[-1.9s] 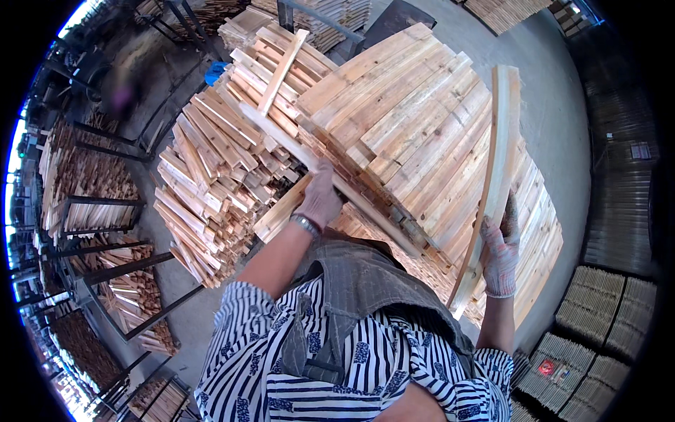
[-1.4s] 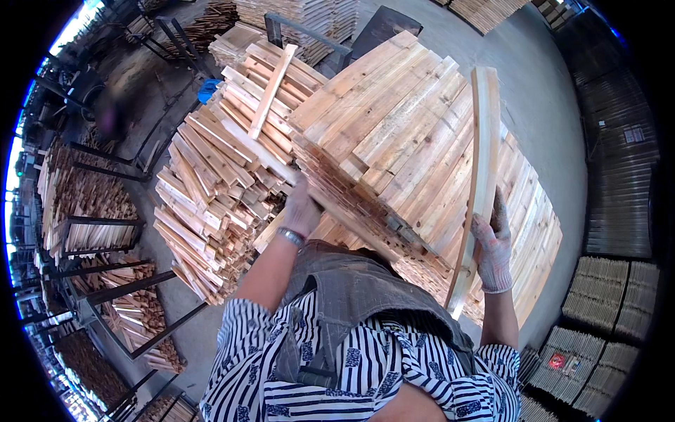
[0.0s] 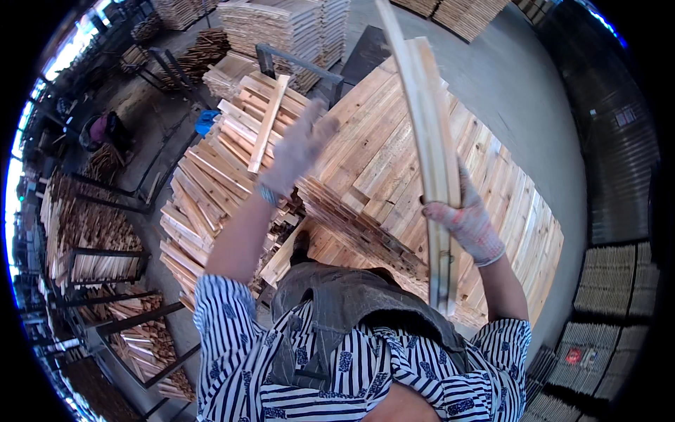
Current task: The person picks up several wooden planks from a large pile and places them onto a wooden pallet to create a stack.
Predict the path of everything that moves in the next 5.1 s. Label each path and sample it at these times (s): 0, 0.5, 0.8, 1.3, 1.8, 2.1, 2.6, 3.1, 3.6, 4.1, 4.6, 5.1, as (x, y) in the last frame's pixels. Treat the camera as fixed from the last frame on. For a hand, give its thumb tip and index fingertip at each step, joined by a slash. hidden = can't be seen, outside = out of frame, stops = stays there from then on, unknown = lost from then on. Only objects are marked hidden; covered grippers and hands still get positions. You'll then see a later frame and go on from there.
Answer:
pair of short pale planks: (448, 174) (449, 171) (416, 119) (409, 123) (395, 115) (402, 105) (485, 47) (515, 107) (494, 242) (511, 219) (518, 200) (527, 209)
long pale wooden slat: (427, 158) (434, 158) (402, 113) (395, 122) (376, 112) (370, 92) (447, 2) (470, 41) (454, 108) (443, 116) (455, 124) (453, 122)
flat light wooden plank: (269, 123) (269, 123) (269, 123) (275, 114) (263, 134) (240, 40) (407, 12) (451, 13) (449, 97) (439, 102) stops
left hand: (344, 132)/(329, 118) (342, 135)/(333, 130) (338, 128)/(337, 135) (271, 151)/(252, 141) (266, 152)/(264, 149) (245, 81)/(251, 64) (438, 80)/(441, 52) (462, 45)/(471, 26) (452, 112)/(463, 103) (448, 121)/(455, 110) (432, 112)/(448, 99) (437, 117)/(453, 105)
right hand: (422, 210)/(446, 152) (430, 192)/(459, 150) (407, 137)/(424, 96) (416, 156)/(420, 112) (403, 149)/(413, 118) (401, 135)/(411, 104) (446, 104)/(496, 70) (494, 127)/(526, 99) (490, 261)/(504, 235) (510, 237)/(519, 213) (515, 199)/(512, 189) (529, 215)/(528, 207)

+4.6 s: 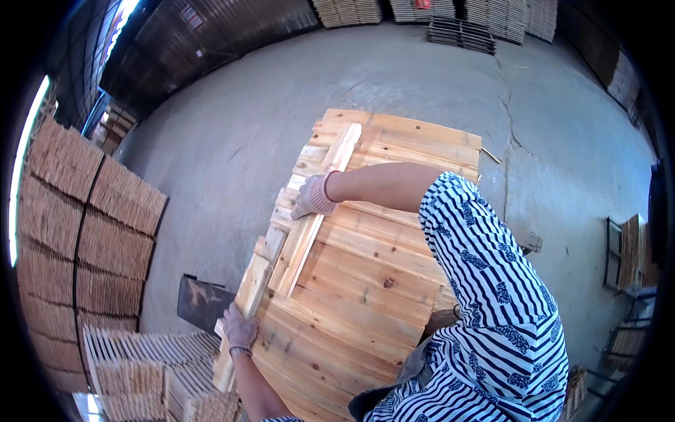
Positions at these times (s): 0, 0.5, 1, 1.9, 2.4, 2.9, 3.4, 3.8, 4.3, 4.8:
pair of short pale planks: (314, 209) (321, 179) (322, 180) (318, 189) (318, 187) (312, 249) stops
long pale wooden slat: (256, 290) (255, 295) (249, 309) (247, 366) stops
flat light wooden plank: (243, 311) (243, 315) (243, 317) (238, 348) (236, 366) stops
left hand: (253, 321)/(233, 303) (256, 316)/(237, 297) (236, 298)/(225, 295) (215, 347)/(207, 341) (373, 406)/(369, 397) (386, 413)/(373, 413) outside outside outside outside
right hand: (314, 212)/(303, 215) (327, 172)/(318, 173) (334, 190)/(313, 187) (335, 209)/(320, 203) (332, 204)/(315, 199) outside (409, 412)/(400, 405) outside outside outside/(415, 420)

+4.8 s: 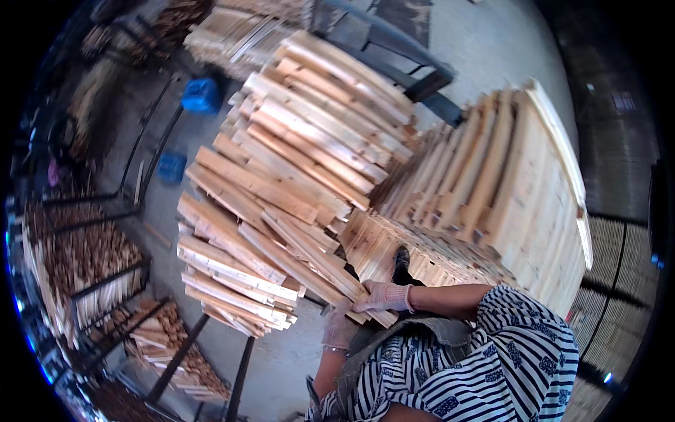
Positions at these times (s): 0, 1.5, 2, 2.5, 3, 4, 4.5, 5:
long pinkish wooden planks: (304, 272) (603, 134) (473, 235) (483, 233) (485, 243) hidden hidden hidden
short pinkish wooden planks: (327, 264) (613, 212) (542, 275) (559, 277) (554, 305) hidden hidden hidden
bundle of wide knotty planks: (234, 248) (234, 248) (234, 248) (234, 248) (234, 248) (234, 248) (254, 255) (252, 253)
left hand: (345, 297)/(348, 287) (599, 215)/(614, 162) (484, 253)/(495, 232) (489, 255)/(499, 225) (496, 260)/(505, 240) (263, 301)/(276, 304) (276, 289)/(284, 285) (278, 286)/(280, 281)
right hand: (350, 306)/(357, 288) (580, 246)/(591, 221) (531, 287)/(546, 263) (549, 290)/(557, 270) (549, 311)/(553, 293) (267, 285)/(271, 255) (247, 258)/(251, 222) (245, 252)/(250, 220)

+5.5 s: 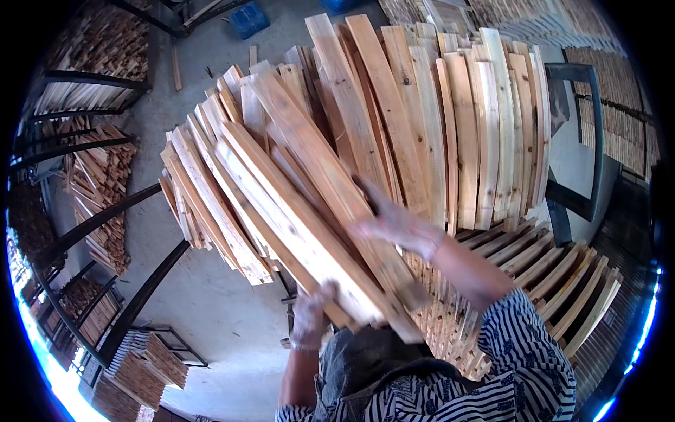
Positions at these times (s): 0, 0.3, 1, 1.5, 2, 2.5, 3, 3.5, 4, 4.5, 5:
bundle of wide knotty planks: (316, 216) (325, 241) (572, 339) hidden hidden (605, 380) (573, 349) (571, 347) (568, 327) (574, 333) (577, 336)
left hand: (322, 289)/(318, 266) (305, 285)/(314, 270) (450, 388)/(425, 321) (605, 375)/(627, 335) (600, 370)/(623, 343) unknown
right hand: (347, 230)/(359, 178) (355, 275)/(359, 249) (515, 415)/(552, 320) unknown

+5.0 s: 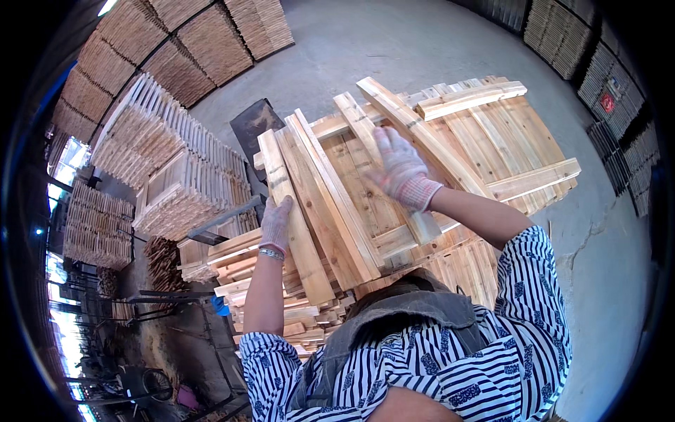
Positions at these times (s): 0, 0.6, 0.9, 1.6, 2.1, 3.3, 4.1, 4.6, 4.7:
bundle of wide knotty planks: (322, 206) (321, 208) (299, 213) (307, 209) (309, 209) (328, 204) (343, 205) (314, 235) (314, 235)
left hand: (288, 196)/(283, 190) (287, 194)/(288, 189) (270, 192)/(278, 190) (288, 205)/(290, 200) (283, 204)/(287, 202) (284, 205)/(289, 206) (301, 193)/(283, 194) (337, 317)/(318, 320) (349, 339)/(341, 341)
right hand: (363, 174)/(378, 132) (319, 173)/(317, 165) (285, 201)/(297, 173) (303, 193)/(319, 164) (356, 173)/(366, 138) (356, 193)/(372, 151) (380, 174)/(388, 152) (368, 328)/(365, 331) (359, 333)/(362, 336)

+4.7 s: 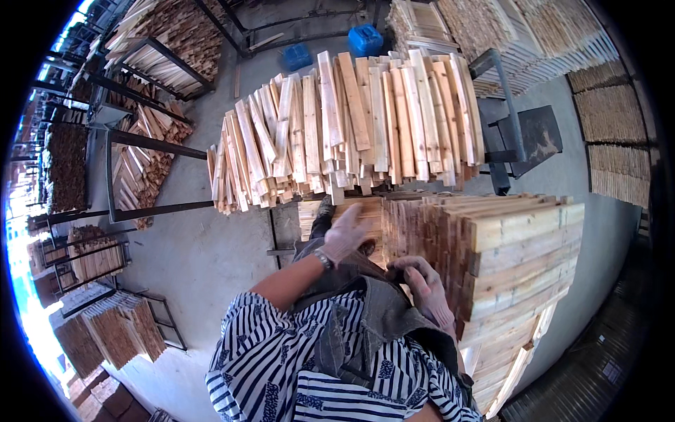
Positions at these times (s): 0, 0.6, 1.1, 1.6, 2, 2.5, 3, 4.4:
bundle of narrow wooden planks: (253, 146) (253, 146) (253, 146) (254, 147) (254, 146) (258, 147) (262, 149) (344, 82)
left hand: (372, 224)/(362, 206) (248, 214)/(260, 226) (243, 198)/(255, 199) (253, 184)/(256, 190) (247, 167)/(252, 173) (264, 160)/(262, 173) (261, 162)/(265, 168) (313, 143)/(309, 117)
right hand: (407, 267)/(398, 265) (316, 188)/(318, 193) (260, 154)/(268, 135) (251, 152)/(273, 135) (252, 155)/(273, 141) (272, 152)/(279, 141) (262, 153)/(280, 133) (363, 167)/(400, 114)

